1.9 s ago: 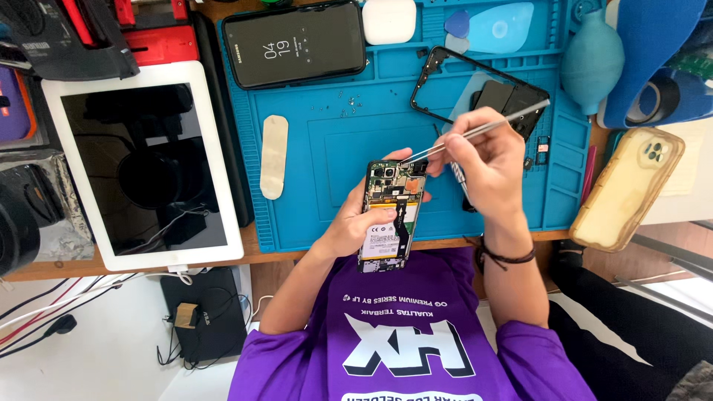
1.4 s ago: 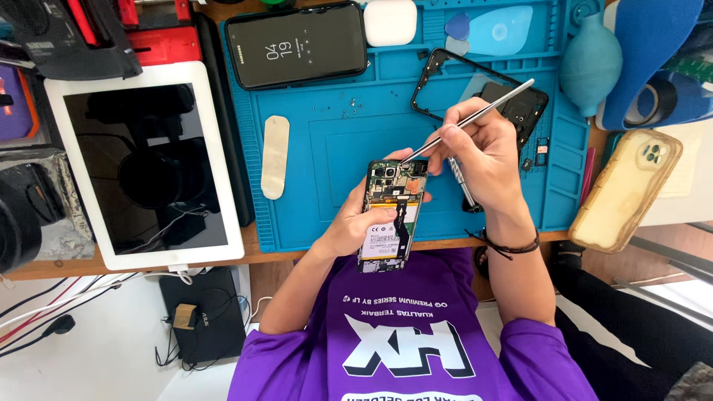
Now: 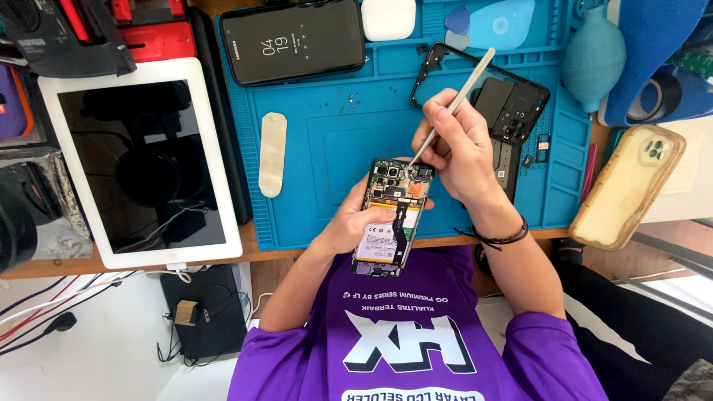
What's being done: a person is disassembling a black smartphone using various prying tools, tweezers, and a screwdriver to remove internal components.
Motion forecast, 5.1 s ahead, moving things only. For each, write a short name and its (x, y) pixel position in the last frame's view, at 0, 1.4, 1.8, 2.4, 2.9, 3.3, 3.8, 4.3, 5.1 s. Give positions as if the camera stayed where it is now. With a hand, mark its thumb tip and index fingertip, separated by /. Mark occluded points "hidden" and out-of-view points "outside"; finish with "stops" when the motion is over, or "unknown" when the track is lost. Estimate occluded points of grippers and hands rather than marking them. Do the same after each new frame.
opened black smartphone: (392, 218) (382, 205) (383, 205) (384, 208) (386, 205) (389, 199) (389, 200) (387, 201) (383, 203)
long metal tweezers: (452, 107) (496, 102) (489, 177) (466, 185) (456, 185) (452, 186) (447, 185) (440, 181) (491, 174)
green phone motherboard: (401, 180) (380, 165) (382, 168) (382, 173) (384, 168) (386, 162) (386, 162) (385, 165) (382, 168)
left hand: (403, 219)/(418, 163) (384, 193)/(390, 143) (384, 200)/(398, 158) (388, 215)/(390, 149) (394, 207)/(396, 143) (400, 199)/(398, 139) (399, 200)/(400, 141) (396, 199)/(397, 143) (383, 192)/(404, 173)
right hand: (438, 106)/(431, 119) (467, 93)/(449, 95) (461, 178)/(456, 170) (450, 188)/(446, 184) (457, 181)/(441, 180) (447, 180)/(440, 182) (442, 181)/(437, 182) (443, 176)/(434, 178) (470, 172)/(465, 168)

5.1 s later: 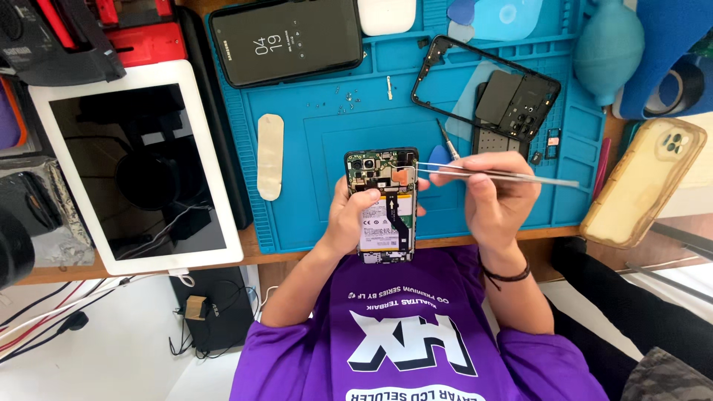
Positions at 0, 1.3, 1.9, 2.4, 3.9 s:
long metal tweezers: (497, 175) (495, 186) (479, 166) (459, 164) (472, 211)
left hand: (384, 194)/(406, 174) (381, 193)/(395, 161) (367, 176)/(406, 169) (368, 165)/(404, 158) (337, 173)/(405, 164)
right hand: (475, 173)/(469, 167) (426, 194)/(466, 221) (409, 171)/(457, 197) (413, 160)/(445, 195) (444, 200)/(442, 186)

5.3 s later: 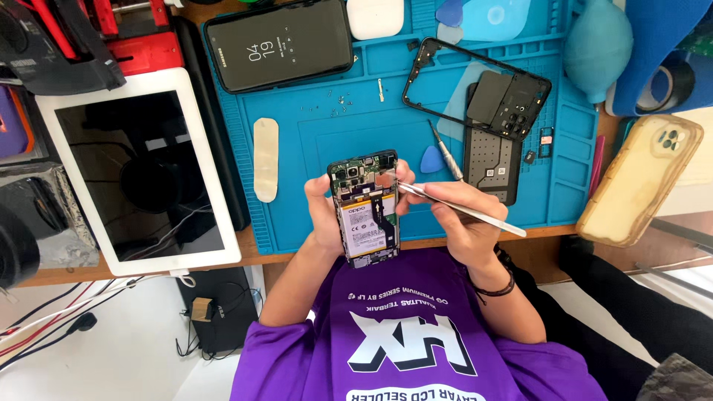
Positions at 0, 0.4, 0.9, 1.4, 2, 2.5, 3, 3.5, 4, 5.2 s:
long metal tweezers: (460, 207) (462, 202) (464, 197) (465, 203) (461, 196) (458, 200) (512, 194) (438, 183) (442, 166) (521, 160)
left hand: (325, 170)/(408, 164) (326, 181)/(407, 157) (326, 155)/(407, 144) (329, 154)/(408, 141) (326, 160)/(398, 142) (323, 167)/(397, 150) (324, 169)/(394, 148) (333, 170)/(397, 136) (338, 166)/(402, 138) (337, 153)/(391, 129)
right hand: (424, 206)/(420, 190) (432, 201)/(425, 187) (438, 194)/(430, 181) (438, 199)/(432, 187) (441, 197)/(430, 187) (437, 202)/(428, 191) (498, 193)/(477, 175) (391, 192)/(416, 191) (403, 190)/(431, 182) (463, 130)/(427, 103)

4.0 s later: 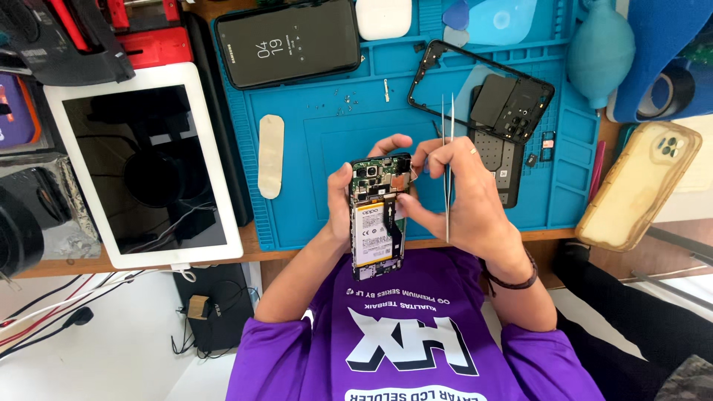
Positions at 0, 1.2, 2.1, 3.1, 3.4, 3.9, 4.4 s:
long metal tweezers: (448, 167) (528, 162) (454, 104) (415, 81) (414, 83) (506, 105) (438, 172)
left hand: (345, 165)/(408, 139) (344, 152)/(398, 130) (354, 162)/(409, 139) (355, 153)/(407, 143) (352, 152)/(404, 146) (343, 148)/(383, 138) (345, 150)/(386, 138)
right hand: (408, 190)/(436, 183) (471, 131)/(436, 104) (428, 115)/(408, 135) (398, 86)/(390, 116) (396, 86)/(388, 119) (473, 107)/(443, 100) (404, 186)/(429, 192)

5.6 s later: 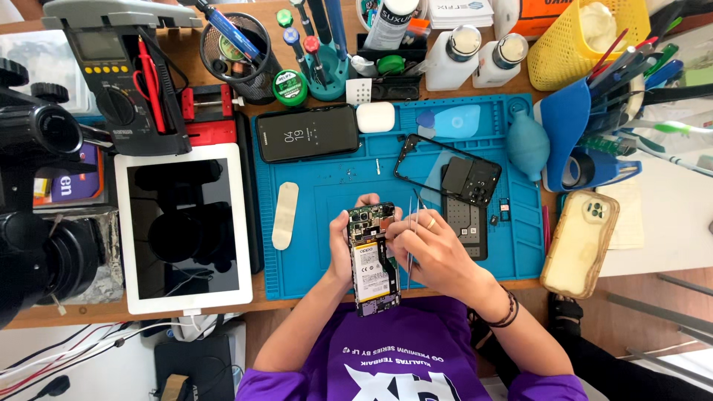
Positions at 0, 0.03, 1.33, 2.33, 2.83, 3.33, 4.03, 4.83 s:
long metal tweezers: (411, 239) (411, 240) (430, 208) (427, 206) (426, 199) (427, 201) (422, 214) (428, 203)
right hand: (395, 238)/(404, 253) (395, 238)/(404, 254) (396, 208)/(422, 223) (393, 208)/(419, 212) (392, 203)/(416, 199) (395, 201)/(416, 208) (390, 211)/(413, 232) (381, 217)/(419, 203)

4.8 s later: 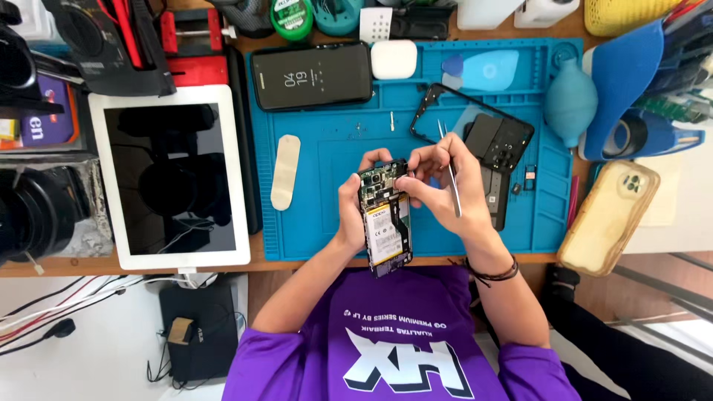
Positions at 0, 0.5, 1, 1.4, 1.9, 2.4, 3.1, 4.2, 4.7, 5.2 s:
opened black smartphone: (385, 218) (383, 219) (384, 222) (383, 220) (364, 210) (370, 213) (367, 206) (367, 211) (360, 177) (356, 154)
long metal tweezers: (450, 169) (456, 166) (467, 166) (484, 165) (510, 170) (482, 150) (421, 193) (428, 195) stops
green phone motherboard: (383, 182) (382, 179) (388, 181) (402, 171) (434, 149) (420, 145) (429, 137) stops
left hand: (353, 173)/(389, 161) (349, 167)/(389, 157) (355, 166)/(396, 161) (349, 160)/(395, 154) (319, 163)/(363, 148) (327, 165)/(370, 152) (330, 178)/(372, 153) (346, 176)/(380, 165) unknown
right hand: (394, 182)/(439, 169) (401, 178)/(449, 167) (410, 178)/(461, 170) (429, 169)/(478, 167) (460, 156)/(504, 172) (441, 144)/(472, 153) (420, 186)/(415, 184) (489, 166)/(489, 148) (668, 27)/(703, 21) (682, 21)/(698, 22)

